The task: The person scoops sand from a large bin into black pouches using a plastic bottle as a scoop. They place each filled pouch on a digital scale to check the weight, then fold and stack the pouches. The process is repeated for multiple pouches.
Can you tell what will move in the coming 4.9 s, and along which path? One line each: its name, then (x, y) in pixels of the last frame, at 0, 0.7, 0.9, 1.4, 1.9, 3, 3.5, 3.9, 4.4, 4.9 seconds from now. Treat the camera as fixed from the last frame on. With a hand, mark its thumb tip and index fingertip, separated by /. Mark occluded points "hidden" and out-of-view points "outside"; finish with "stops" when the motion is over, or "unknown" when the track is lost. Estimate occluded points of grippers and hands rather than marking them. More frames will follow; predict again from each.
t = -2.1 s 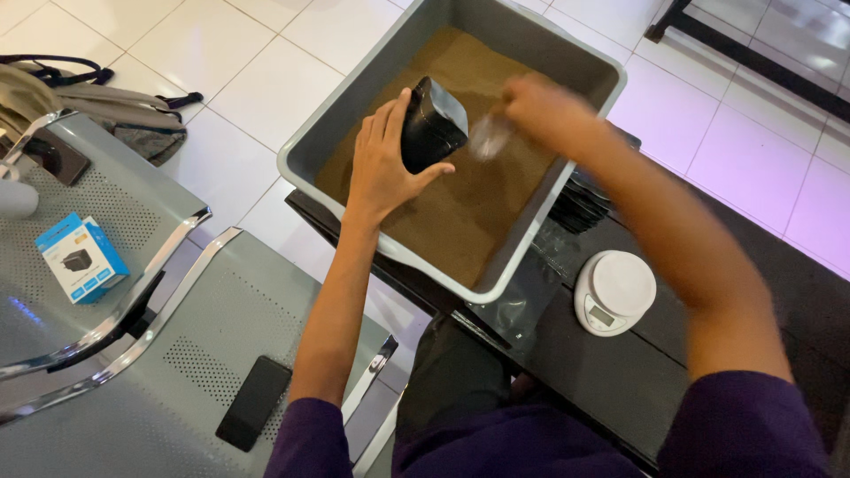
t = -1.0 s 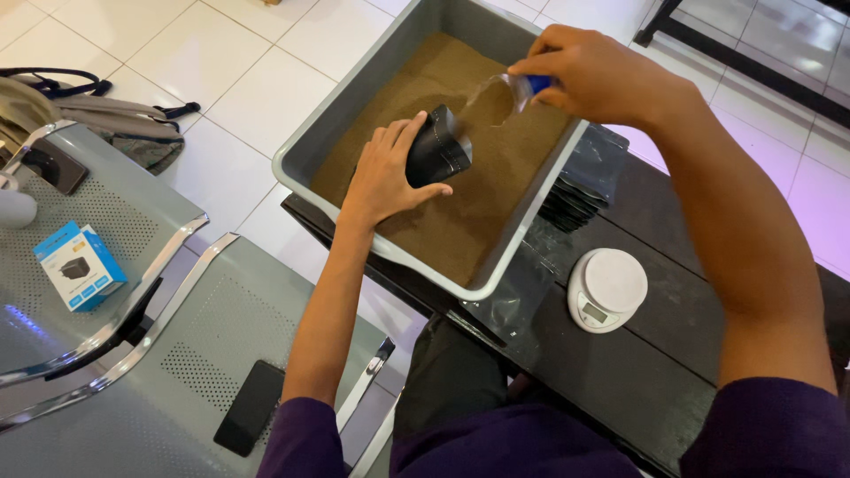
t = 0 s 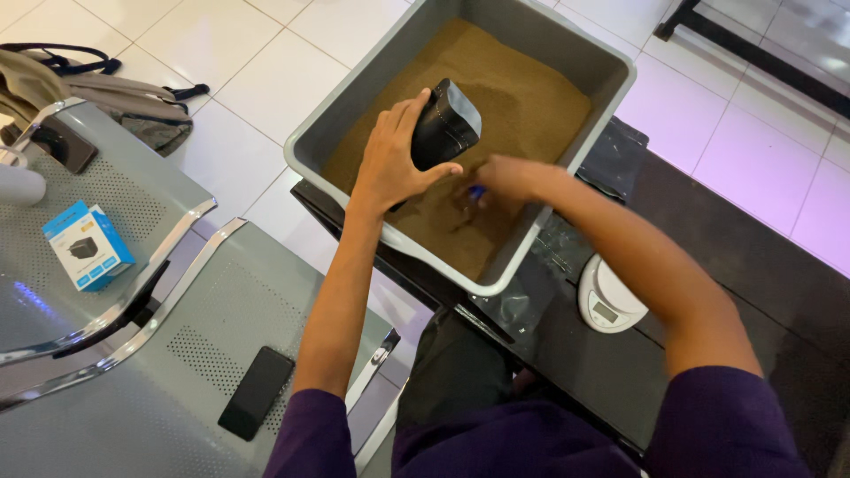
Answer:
black stand-up pouch: (444, 127) (452, 140) (451, 139) (440, 125) (447, 130) (442, 126) (448, 130) (456, 144) (454, 139) (446, 125)
cut plastic bottle scoop with blue cap: (465, 204) (519, 94) (506, 94) (456, 221) (529, 137) (472, 198) (514, 157) (534, 103) (525, 91) (446, 212)
left hand: (463, 168)/(427, 90) (468, 182)/(441, 103) (467, 182)/(440, 102) (461, 168)/(424, 85) (464, 172)/(431, 95) (461, 163)/(425, 89) (465, 170)/(432, 95) (468, 186)/(449, 108) (467, 180)/(444, 103) (462, 162)/(431, 89)
right hand: (483, 207)/(453, 192) (562, 101)/(533, 68) (551, 96)/(522, 63) (464, 230)/(460, 214) (553, 139)/(534, 120) (500, 203)/(481, 185) (536, 160)/(517, 146) (573, 114)/(548, 83) (571, 95)/(538, 65) (461, 221)/(434, 215)

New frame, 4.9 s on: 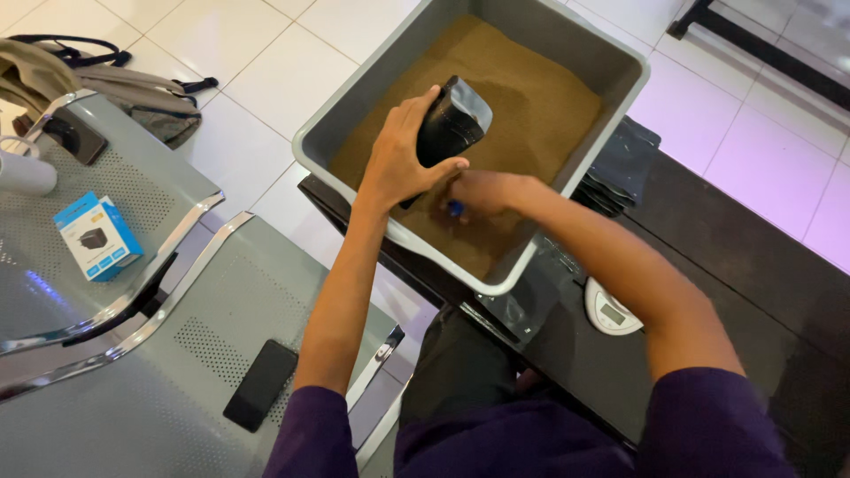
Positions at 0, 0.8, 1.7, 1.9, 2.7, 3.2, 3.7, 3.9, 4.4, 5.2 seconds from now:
black stand-up pouch: (452, 125) (462, 139) (444, 117) (442, 114) (458, 140) (447, 121) (436, 111) (440, 116) (453, 136) (440, 110)
cut plastic bottle scoop with blue cap: (450, 212) (544, 89) (452, 211) (465, 197) (508, 104) (473, 184) (480, 184) (528, 139) (533, 82) (486, 158)
left hand: (468, 162)/(437, 88) (477, 178)/(456, 104) (466, 147)/(427, 76) (465, 147)/(425, 76) (472, 173)/(454, 102) (463, 152)/(432, 80) (461, 140)/(421, 71) (459, 147)/(425, 78) (467, 169)/(446, 99) (459, 138)/(423, 68)
right hand: (466, 222)/(438, 215) (587, 96)/(560, 65) (457, 222)/(456, 205) (479, 205)/(472, 185) (546, 104)/(519, 76) (499, 173)/(495, 166) (489, 190)/(485, 172) (545, 148)/(538, 124) (559, 95)/(550, 62) (498, 153)/(493, 139)

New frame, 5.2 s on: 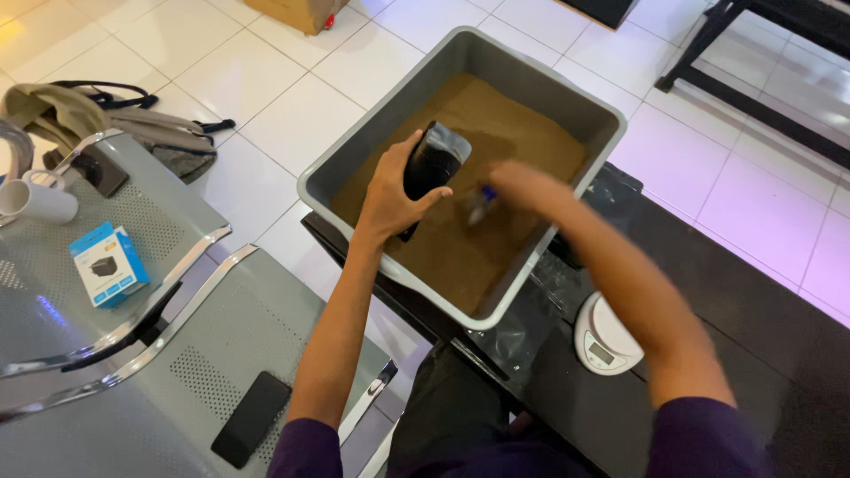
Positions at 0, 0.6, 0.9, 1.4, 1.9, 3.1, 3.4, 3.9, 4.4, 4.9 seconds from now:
black stand-up pouch: (434, 163) (438, 172) (444, 180) (442, 177) (436, 165) (444, 172) (440, 168) (540, 178) (745, 395) (712, 417)
cut plastic bottle scoop with blue cap: (479, 204) (516, 173) (516, 137) (496, 126) (442, 245) (496, 124) (471, 243) (470, 257) (468, 271) (468, 271)
left hand: (451, 189)/(420, 128) (455, 198)/(427, 138) (456, 208)/(438, 149) (455, 205)/(435, 147) (452, 190)/(420, 131) (456, 198)/(432, 142) (457, 192)/(427, 134) (577, 220)/(522, 147) (714, 379)/(740, 361) (684, 397)/(697, 393)
right hand: (491, 201)/(486, 188) (531, 177)/(521, 155) (549, 146)/(528, 117) (533, 132)/(507, 108) (446, 258)/(437, 243) (530, 132)/(509, 113) (483, 246)/(480, 221) (537, 233)/(543, 226) (737, 419)/(744, 417) (704, 432)/(712, 433)

